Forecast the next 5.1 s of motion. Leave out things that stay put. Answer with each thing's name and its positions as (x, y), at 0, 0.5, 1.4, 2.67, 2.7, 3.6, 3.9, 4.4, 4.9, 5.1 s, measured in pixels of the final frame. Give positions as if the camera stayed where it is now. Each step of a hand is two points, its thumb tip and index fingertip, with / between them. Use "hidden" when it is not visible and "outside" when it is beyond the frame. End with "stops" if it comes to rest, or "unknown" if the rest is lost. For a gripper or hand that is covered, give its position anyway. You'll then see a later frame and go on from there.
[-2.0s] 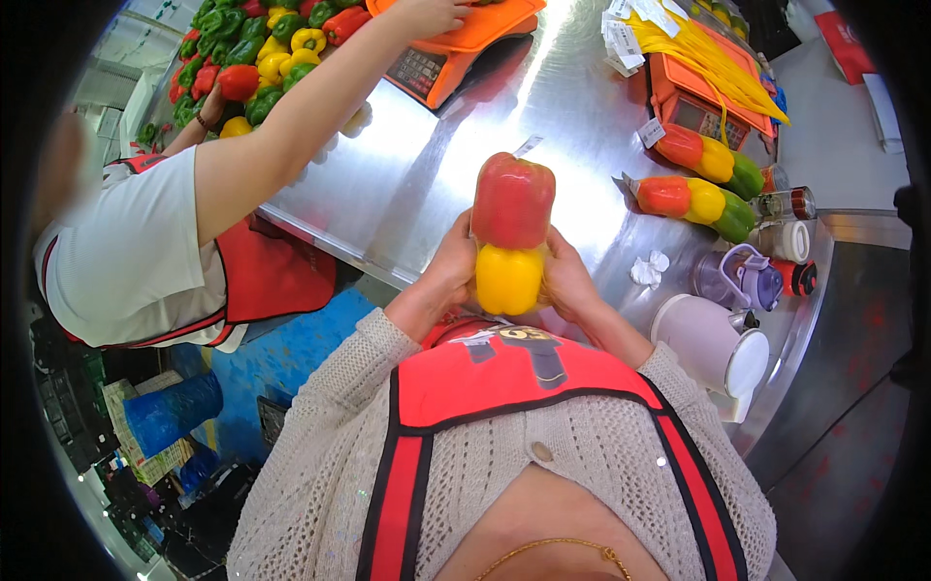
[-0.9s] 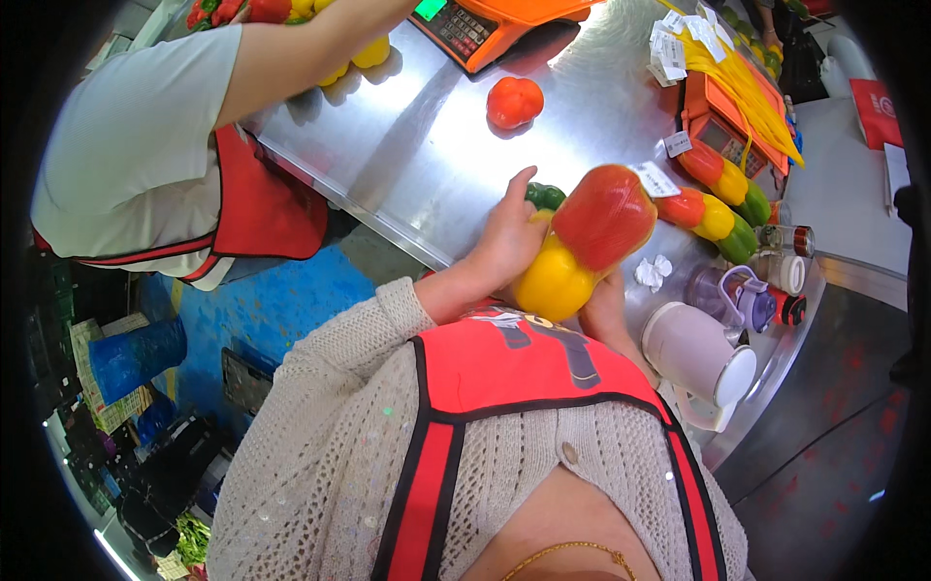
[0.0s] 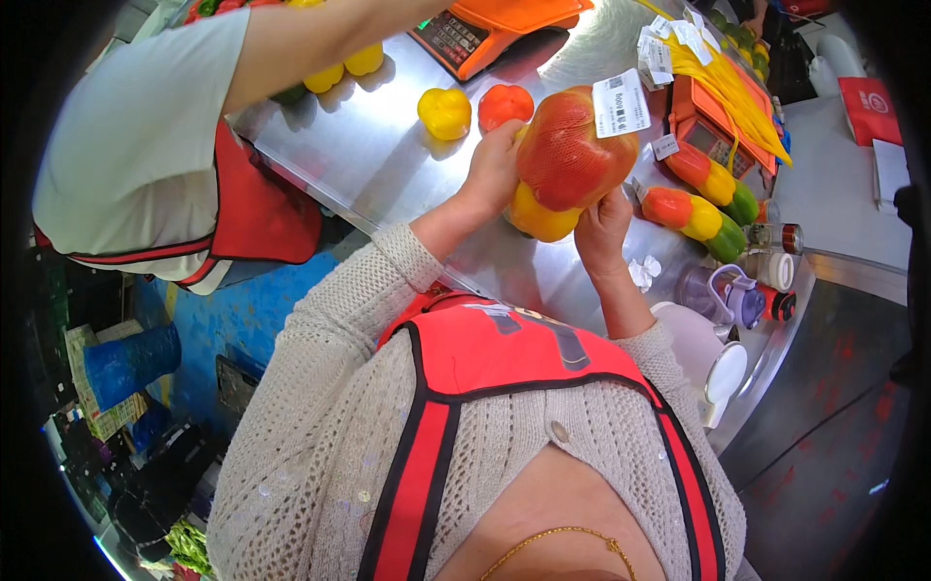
mesh bag of bell peppers: (570, 160) (560, 202) (565, 228) (655, 220) (666, 229) (610, 248) (599, 257) (581, 265) (527, 232) (525, 233)
green bell pepper: hidden hidden (519, 214) (749, 168) (761, 197) (650, 238) (643, 246) (601, 228) (584, 221) (571, 229)
left hand: (537, 133)/(537, 140) (521, 156)/(520, 164) (506, 180)/(505, 202) (721, 60)/(732, 71) (734, 94)/(743, 98) (605, 212)/(659, 153) (617, 236)/(664, 163) (665, 226)/(674, 216) (568, 241)/(561, 177) (556, 261)/(542, 206)
right hand: (579, 177)/(579, 161) (560, 206)/(577, 180) (580, 205)/(566, 195) (766, 90)/(752, 96) (773, 109)/(760, 117) (694, 225)/(714, 229) (699, 238)/(708, 246) (590, 235)/(604, 172) (637, 185)/(618, 181) (623, 204)/(603, 199)

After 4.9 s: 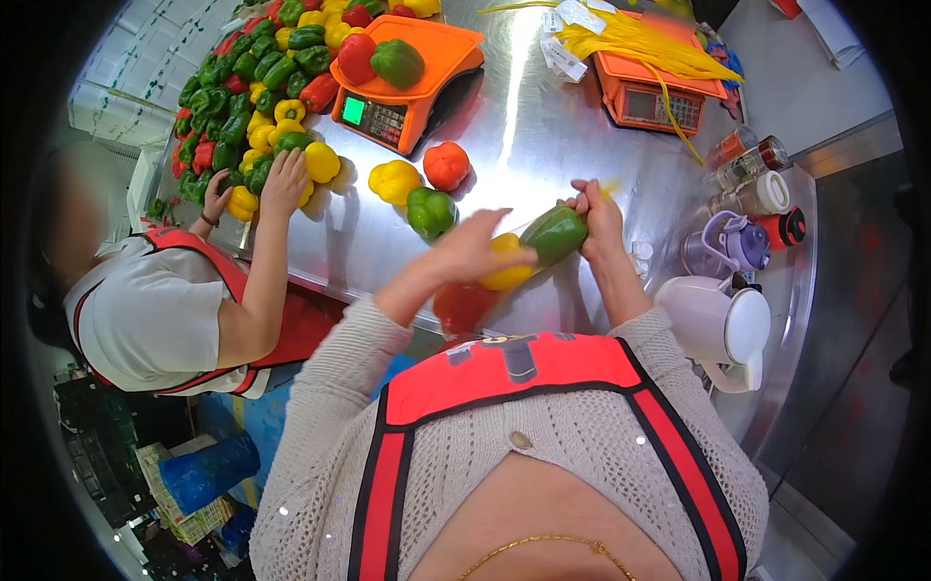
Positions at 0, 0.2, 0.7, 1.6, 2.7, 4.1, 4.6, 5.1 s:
mesh bag of bell peppers: (509, 264) (511, 265) (516, 259) (514, 255) (514, 261) (483, 250) stops
left hand: (529, 260)/(508, 206) (541, 282)/(514, 236) (538, 271)/(517, 236) (503, 292)/(490, 228) (487, 308)/(472, 239) (563, 244)/(555, 228) stops
right hand: (593, 180)/(574, 184) (596, 203)/(577, 206) (600, 197)/(586, 195) (609, 201)/(599, 205) (607, 186)/(595, 195) (595, 199)/(583, 203) (590, 218)/(590, 210) (575, 230)/(565, 242)

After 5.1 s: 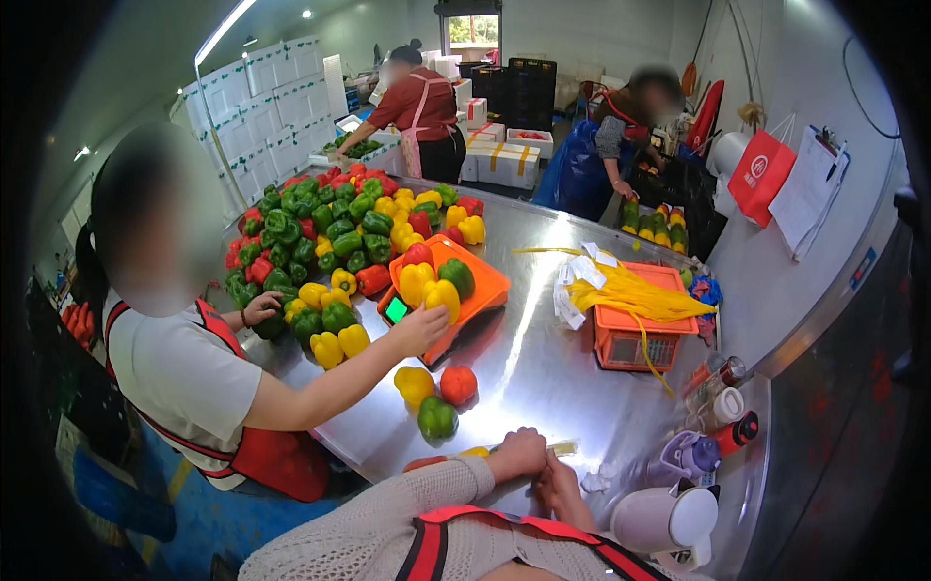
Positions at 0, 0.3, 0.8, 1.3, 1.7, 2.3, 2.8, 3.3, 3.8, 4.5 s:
mesh bag of bell peppers: (471, 455) (470, 457) (470, 458) (467, 461) (502, 463) (513, 463) (503, 475) (479, 484) (462, 465) (462, 459)
green bell pepper: hidden hidden hidden hidden (541, 457) (555, 457) (515, 456) (488, 471) (472, 460) (478, 450)
left hand: (541, 459)/(535, 451) (540, 458)/(533, 451) (546, 464)/(536, 442) (543, 472)/(550, 433) (501, 462)/(495, 420) (478, 491)/(464, 445) (520, 487)/(513, 416) (512, 476)/(521, 455) (495, 457)/(505, 448) (498, 428)/(506, 436)
right hand: (551, 452)/(541, 461) (547, 446)/(542, 454) (556, 445)/(548, 447) (557, 441)/(553, 448) (575, 435)/(572, 438) (590, 431)/(588, 436) (535, 421)/(530, 434) (498, 449)/(495, 454) (496, 426)/(486, 426) (492, 420)/(494, 414)

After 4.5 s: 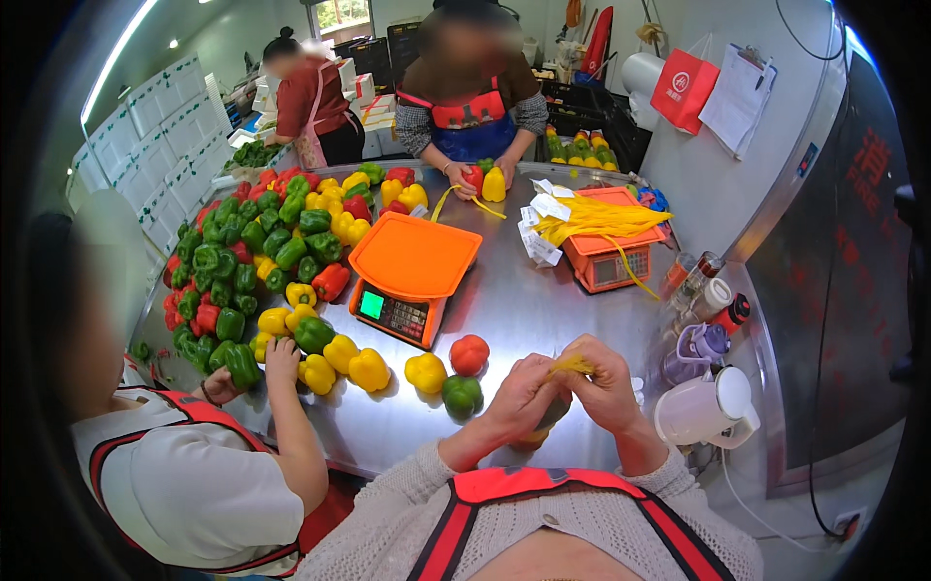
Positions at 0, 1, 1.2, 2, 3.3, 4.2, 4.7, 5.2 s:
green bell pepper: (551, 407) (538, 394) (537, 392) (547, 404) (536, 401) (544, 403) (542, 394) (546, 389)
left hand: (558, 379)/(567, 383) (500, 347)/(519, 360) (519, 347)/(532, 343) (558, 384)/(567, 362) (545, 367)/(560, 365) (543, 389)/(545, 383) (543, 362)/(544, 355) (554, 361)/(550, 353)
right hand: (557, 373)/(556, 365) (594, 336)/(583, 339) (557, 365)/(552, 344) (585, 334)/(575, 348) (562, 371)/(562, 367) (553, 378)/(566, 359) (557, 366)/(557, 342) (564, 353)/(564, 346)

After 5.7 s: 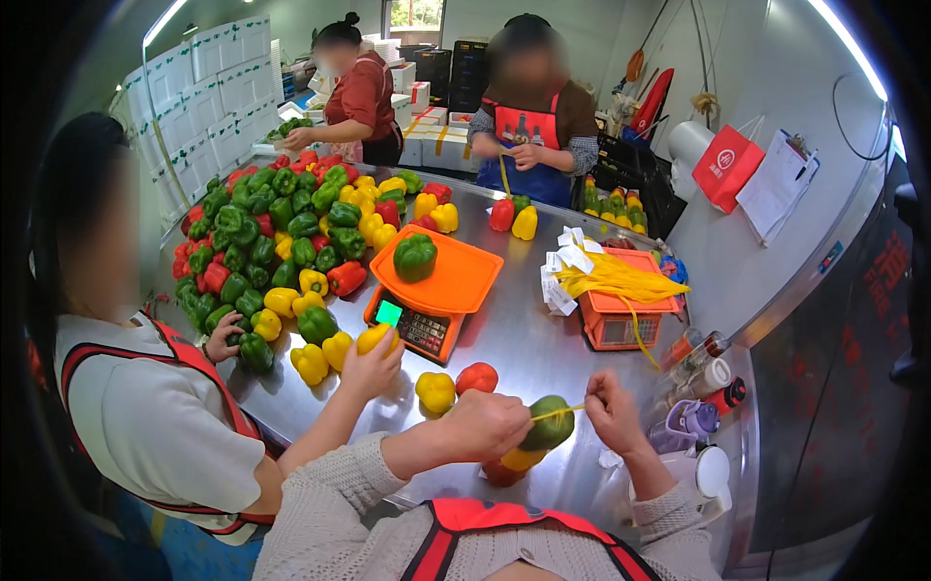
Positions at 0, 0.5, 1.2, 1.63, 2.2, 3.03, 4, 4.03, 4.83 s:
mesh bag of bell peppers: (524, 447) (523, 459) (509, 459) (509, 460) (512, 458) (507, 465) (505, 459) (506, 459) (499, 466)
green bell pepper: (545, 423) (544, 442) (526, 440) (529, 440) (531, 443) hidden (521, 449) stops
left hand: (533, 431)/(515, 430) (554, 431)/(556, 430) (525, 422)/(522, 430) (548, 435)/(542, 425) (538, 435)/(544, 430) (547, 442)/(548, 434) (532, 434)/(540, 432) (531, 435)/(540, 434) (539, 432)/(537, 421)
right hand: (584, 401)/(586, 397) (582, 399)/(588, 384) (551, 420)/(557, 409) (539, 424)/(543, 430) (569, 402)/(563, 400) (537, 452)/(547, 431) (552, 434)/(554, 434) (552, 435)/(554, 434) (544, 437)/(556, 437)

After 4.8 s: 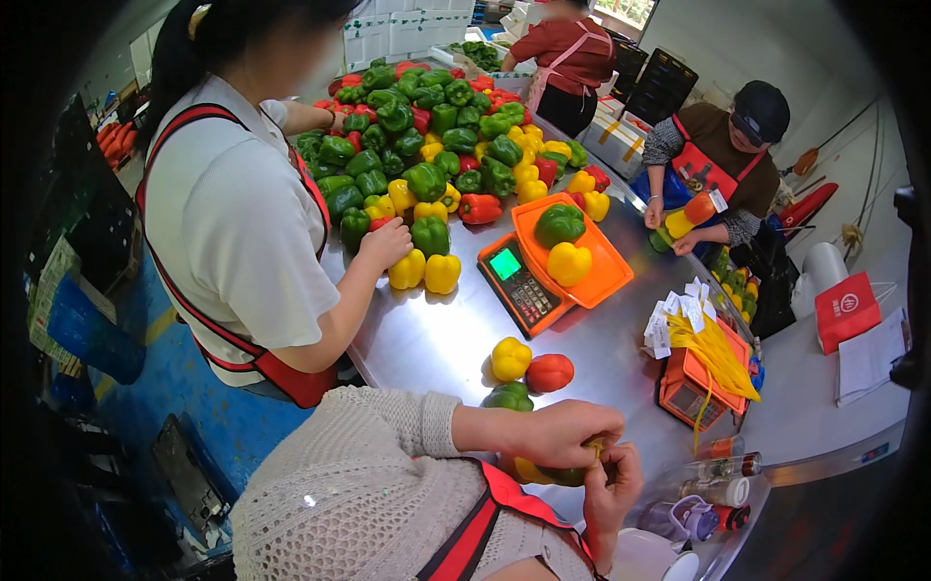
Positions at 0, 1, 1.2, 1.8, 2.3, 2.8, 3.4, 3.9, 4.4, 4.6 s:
mesh bag of bell peppers: (544, 468) (578, 467) (589, 470) (585, 461) (604, 459) (651, 300) stops
green bell pepper: (572, 465) (585, 466) (585, 465) (593, 450) (631, 447) (658, 274) stops
yellow mesh sleeve with label: hidden hidden hidden hidden hidden hidden hidden (662, 370) (511, 431) (518, 444)
left hand: (595, 455)/(599, 445) (596, 452)/(600, 445) (590, 449)/(596, 441) (556, 442)/(563, 428) (577, 444)/(574, 437) (519, 445)/(516, 448) (523, 454)/(524, 451) (565, 448)/(573, 441) (518, 396)/(521, 419) (508, 447)/(482, 446)
right hand: (591, 461)/(601, 467) (606, 453)/(623, 427) (598, 453)/(607, 445) (603, 462)/(594, 438) (593, 460)/(587, 446) (659, 353)/(662, 349) (711, 375)/(713, 379) (676, 402)/(669, 408) (577, 517)/(574, 517) (595, 501)/(598, 499)

